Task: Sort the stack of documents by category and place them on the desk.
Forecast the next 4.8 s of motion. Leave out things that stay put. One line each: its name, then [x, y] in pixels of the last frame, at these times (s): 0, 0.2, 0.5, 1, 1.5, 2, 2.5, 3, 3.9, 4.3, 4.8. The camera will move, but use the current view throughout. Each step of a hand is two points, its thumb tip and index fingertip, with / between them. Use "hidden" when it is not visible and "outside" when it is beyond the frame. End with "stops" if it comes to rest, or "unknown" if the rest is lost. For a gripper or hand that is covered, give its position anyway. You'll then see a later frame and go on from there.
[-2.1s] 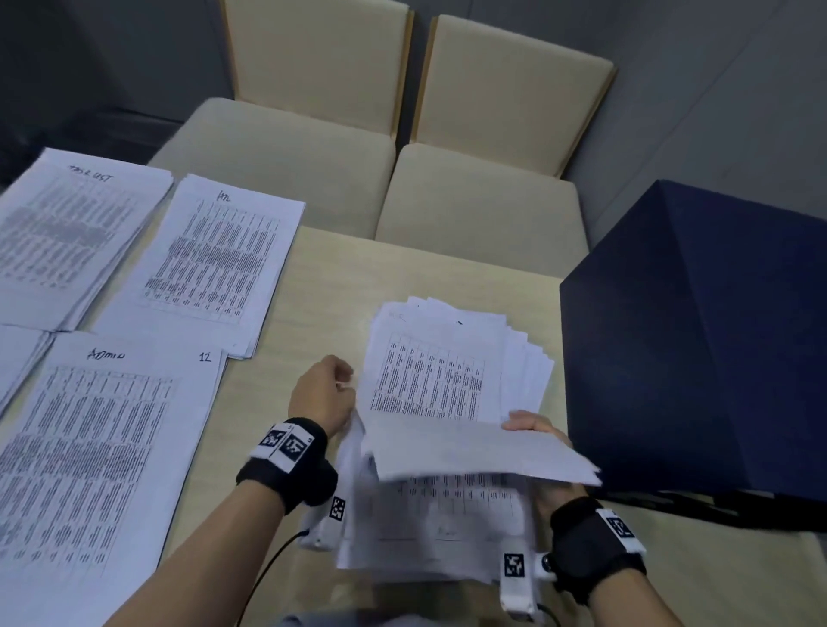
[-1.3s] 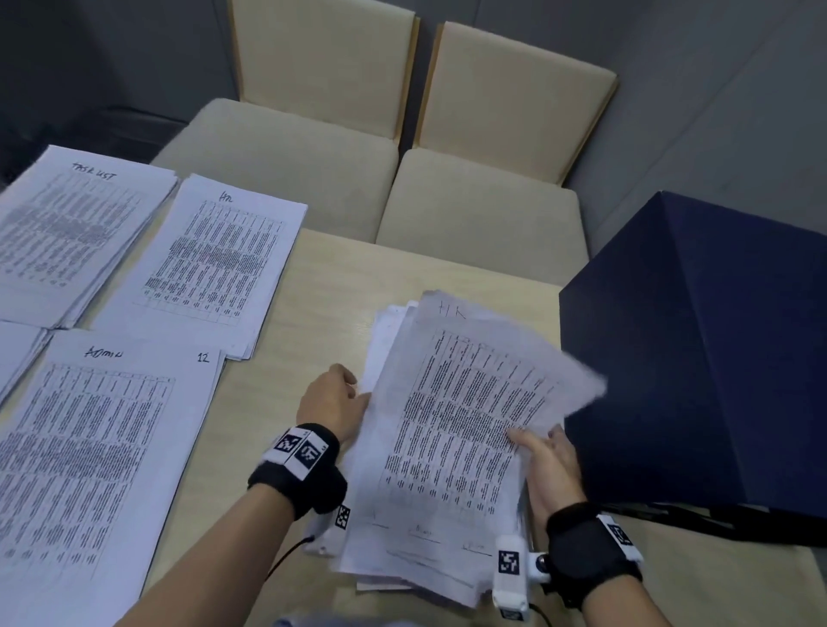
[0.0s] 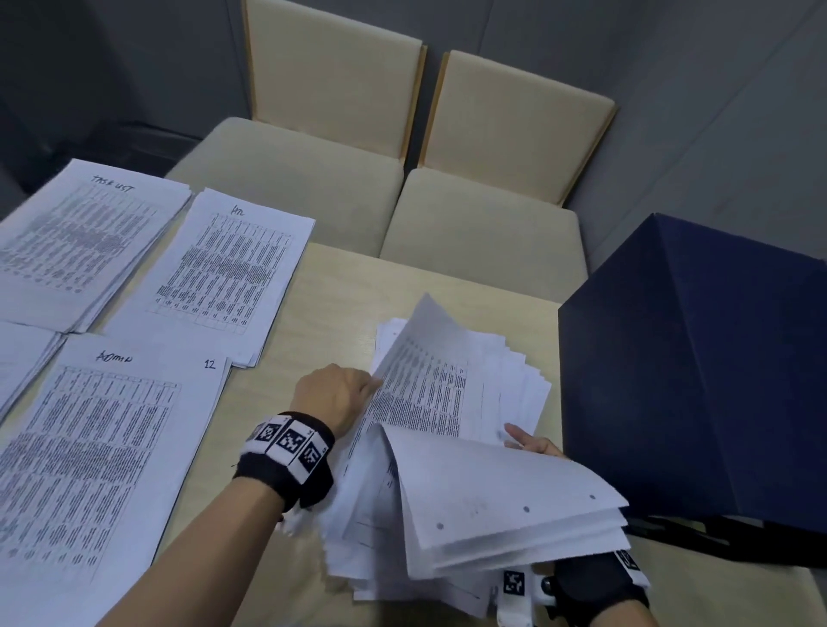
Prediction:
bunch of printed sheets marked HR: [465, 498] [464, 484] [461, 476] [457, 466] [452, 453] [455, 461] [484, 412] [501, 371] [215, 252] [223, 268] [223, 268]
left hand: [380, 373]/[357, 399] [393, 404]/[393, 417] [378, 400]/[363, 394] [380, 391]/[372, 393] [393, 377]/[364, 375] [374, 370]/[383, 373] [415, 375]/[428, 368] [418, 387]/[411, 380] [124, 287]/[128, 288] [160, 286]/[111, 270] [372, 387]/[364, 380]

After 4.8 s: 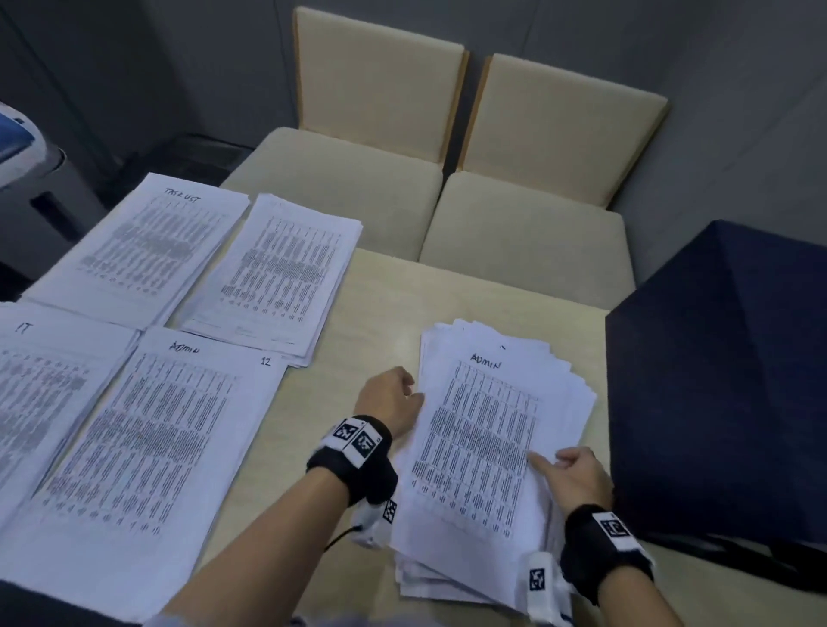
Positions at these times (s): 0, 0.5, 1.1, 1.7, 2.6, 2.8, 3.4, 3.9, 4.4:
bunch of printed sheets marked ADMIN: [476, 452] [511, 456] [487, 473] [481, 465] [482, 474] [482, 476] [479, 468] [498, 458] [483, 471]
left hand: [419, 391]/[411, 384] [410, 393]/[397, 415] [402, 412]/[405, 403] [413, 420]/[423, 421] [407, 419]/[431, 425] [404, 405]/[402, 400] [409, 390]/[404, 412] [407, 397]/[395, 413] [407, 393]/[413, 401]
right hand: [528, 452]/[555, 457] [586, 465]/[595, 453] [554, 458]/[562, 454] [546, 460]/[551, 437] [548, 456]/[551, 451] [553, 469]/[558, 457] [552, 463]/[549, 429] [557, 462]/[566, 455] [552, 463]/[549, 427]

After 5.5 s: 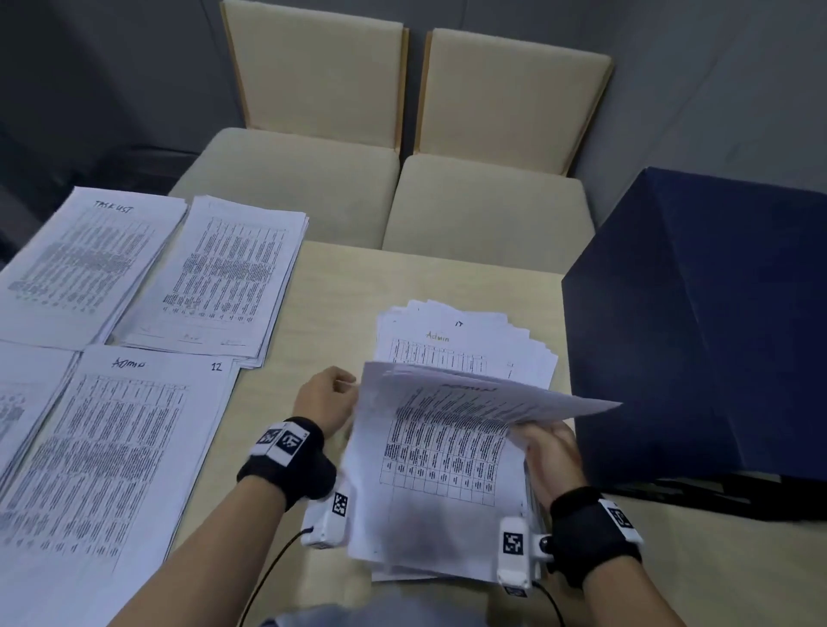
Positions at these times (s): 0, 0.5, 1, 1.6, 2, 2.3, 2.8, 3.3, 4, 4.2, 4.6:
bunch of printed sheets marked ADMIN: [448, 450] [453, 449] [481, 396] [431, 294] [284, 359] [127, 463] [97, 479] stops
bunch of printed sheets marked IT: hidden hidden hidden [427, 429] [427, 429] [427, 429] [427, 429] [427, 429] [453, 427] [475, 421] [454, 427]
left hand: [355, 391]/[358, 388] [376, 386]/[379, 402] [411, 370]/[418, 368] [361, 344]/[363, 328] [178, 413]/[184, 405] outside [1, 454]/[4, 459] [346, 403]/[342, 398] [374, 413]/[365, 416] [354, 410]/[350, 415] [370, 384]/[366, 360]
right hand: [512, 431]/[510, 420] [520, 439]/[514, 400] [538, 346]/[541, 334] [481, 345]/[498, 329] [380, 380]/[372, 399] [382, 455]/[382, 451] [400, 458]/[399, 472] [525, 456]/[528, 450] [524, 407]/[529, 424] [551, 410]/[546, 422] [522, 412]/[535, 413]

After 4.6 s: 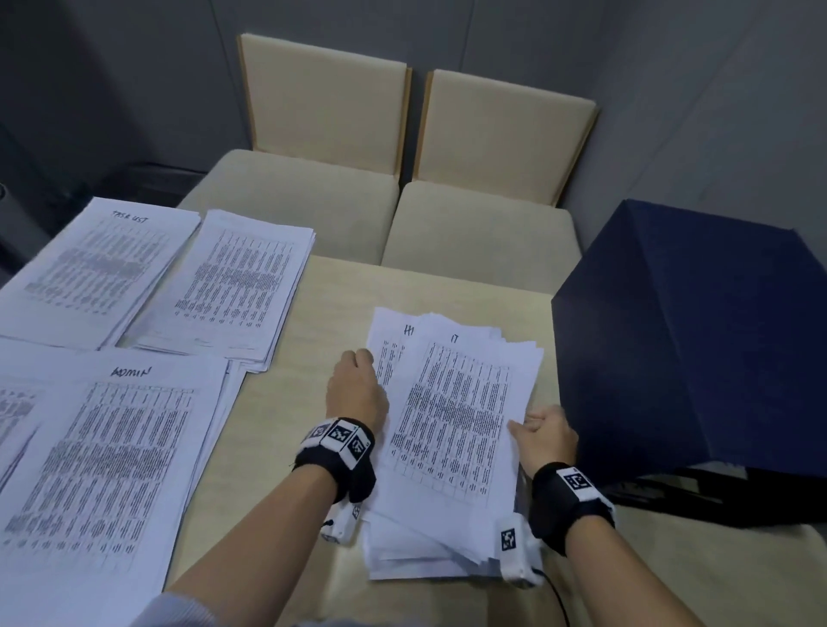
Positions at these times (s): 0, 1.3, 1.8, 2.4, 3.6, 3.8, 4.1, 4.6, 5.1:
bunch of printed sheets marked IT: [452, 427] [459, 412] [453, 400] [452, 433] [452, 447] [454, 439] [447, 445] [445, 430] [469, 385]
left hand: [372, 389]/[368, 366] [390, 394]/[348, 392] [358, 383]/[373, 374] [366, 392]/[356, 373] [375, 398]/[364, 397] [378, 406]/[362, 401] [357, 382]/[339, 398] [356, 393]/[372, 381] [371, 391]/[387, 344]
right hand: [514, 419]/[527, 420] [507, 414]/[510, 405] [523, 433]/[523, 423] [530, 429]/[535, 419] [521, 431]/[527, 420] [521, 433]/[523, 424] [528, 424]/[526, 421] [523, 415]/[522, 413] [530, 391]/[546, 386]

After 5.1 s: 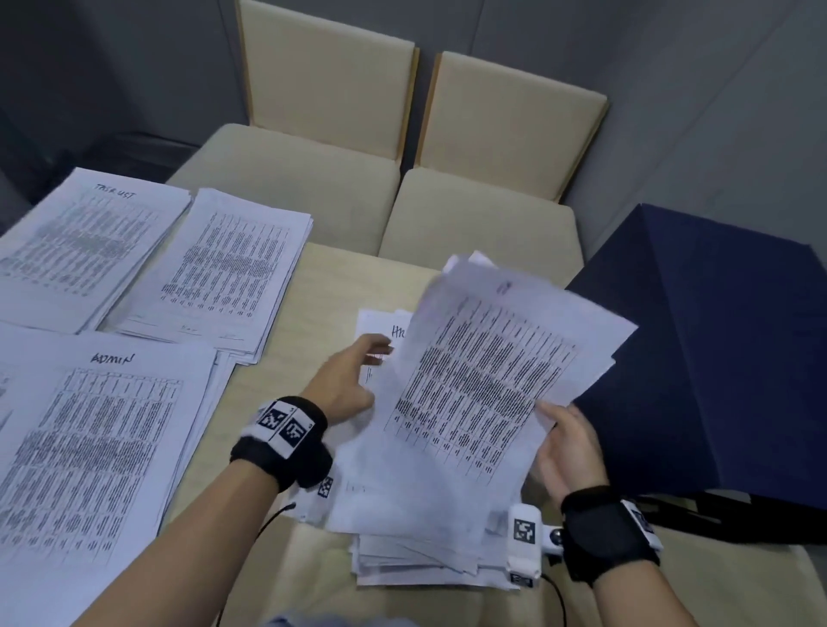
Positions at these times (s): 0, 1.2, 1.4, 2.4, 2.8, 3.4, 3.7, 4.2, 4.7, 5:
bunch of printed sheets marked IT: [472, 394] hidden hidden outside stops
bunch of printed sheets marked HR: [381, 339] [381, 339] [381, 339] [381, 339] [381, 339] [434, 441] [444, 451] [426, 442] [429, 448] [433, 458]

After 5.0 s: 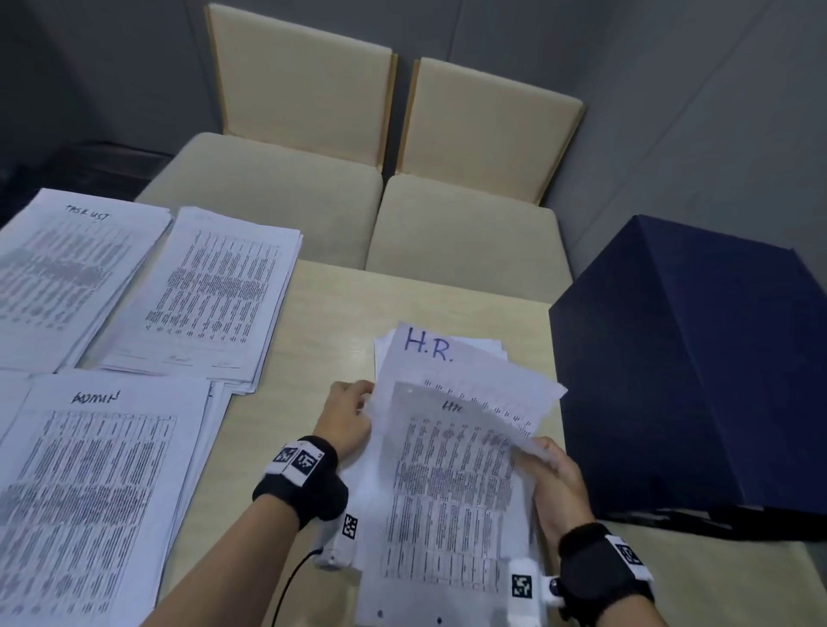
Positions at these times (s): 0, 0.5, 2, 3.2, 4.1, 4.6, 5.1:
bunch of printed sheets marked HR: [448, 485] [455, 485] [452, 479] [448, 482] [451, 503] [454, 479] [455, 489]
left hand: [372, 415]/[384, 403] [350, 404]/[351, 411] [373, 405]/[352, 404] [370, 374]/[351, 401] [371, 407]/[359, 399] [370, 416]/[372, 413] [382, 409]/[390, 413]
right hand: [513, 460]/[521, 460] [525, 463]/[522, 450] [513, 461]/[515, 442] [519, 453]/[517, 439] [529, 451]/[533, 436] [526, 449]/[529, 439] [537, 460]/[533, 448]

